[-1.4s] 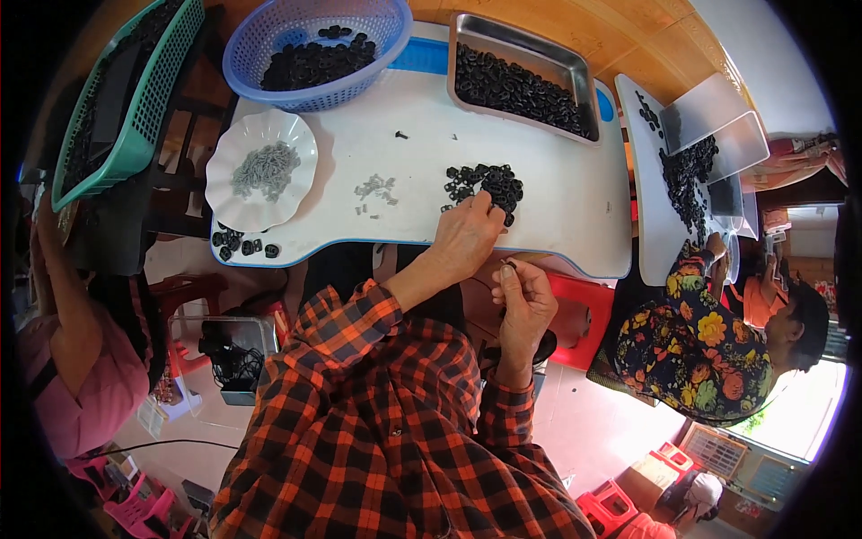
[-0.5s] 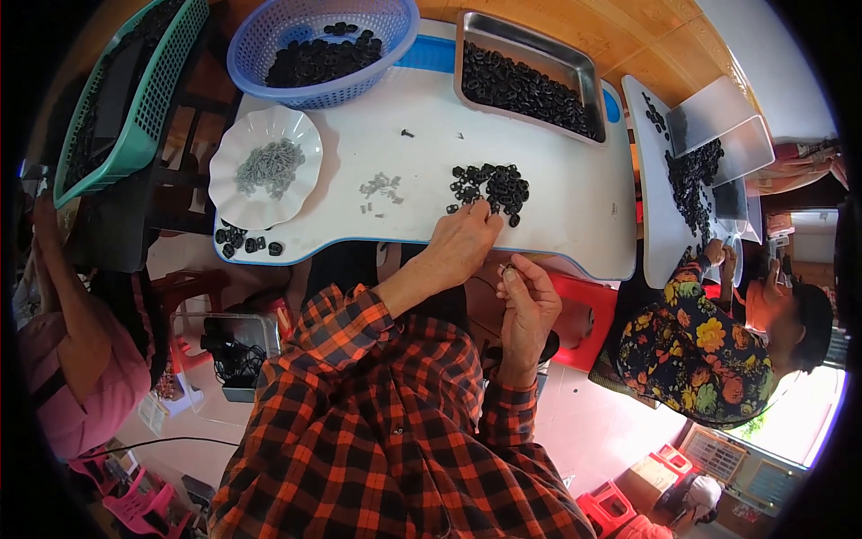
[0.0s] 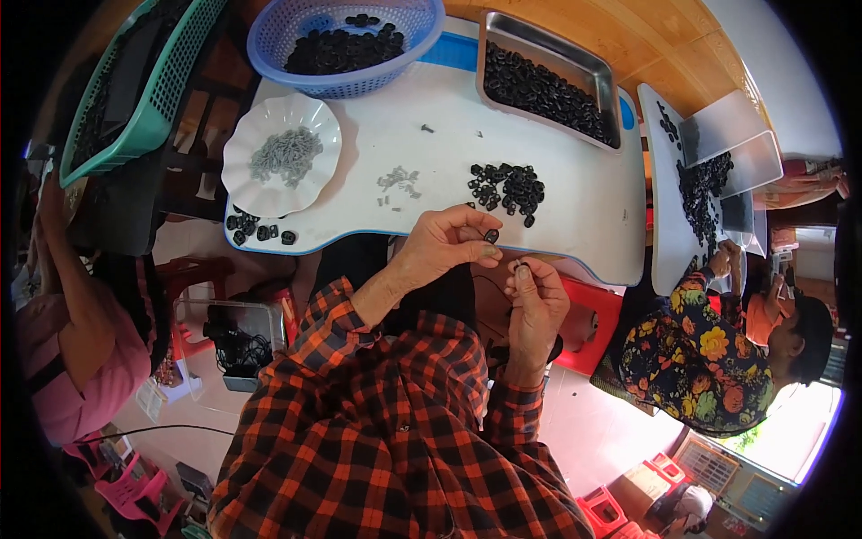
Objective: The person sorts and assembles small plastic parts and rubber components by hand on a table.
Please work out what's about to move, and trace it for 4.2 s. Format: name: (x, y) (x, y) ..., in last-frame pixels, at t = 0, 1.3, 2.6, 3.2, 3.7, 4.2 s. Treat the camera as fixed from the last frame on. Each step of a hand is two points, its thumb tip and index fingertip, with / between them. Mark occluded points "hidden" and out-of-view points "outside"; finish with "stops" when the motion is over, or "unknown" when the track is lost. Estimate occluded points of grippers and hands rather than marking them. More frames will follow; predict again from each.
black plastic cord-lock shell: (492, 236) (461, 237) (466, 247) (468, 251) (458, 247) (459, 245)
small black plunger with spring: (520, 267) (481, 257) (485, 250) stops
left hand: (489, 244)/(498, 229) (454, 240)/(469, 224) (457, 246)/(467, 239) (461, 256)/(471, 241) (456, 252)/(464, 242) (456, 258)/(466, 235)
right hand: (525, 269)/(525, 261) (481, 266)/(488, 246) (489, 253)/(489, 244) stops

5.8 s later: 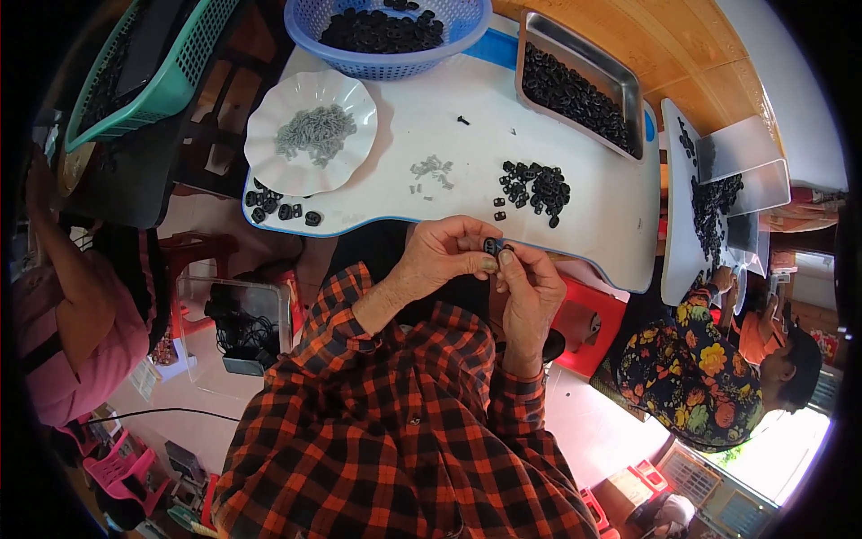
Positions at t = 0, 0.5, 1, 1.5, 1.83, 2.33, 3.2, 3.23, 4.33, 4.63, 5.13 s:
left hand: (489, 259)/(498, 235) (480, 241)/(489, 227) (479, 237)/(488, 230) (491, 258)/(501, 237) (490, 256)/(500, 234) (485, 252)/(493, 230) (479, 234)/(498, 232) (479, 234)/(498, 234) (487, 251)/(497, 238) (482, 242)/(493, 237) (475, 236)/(488, 217)

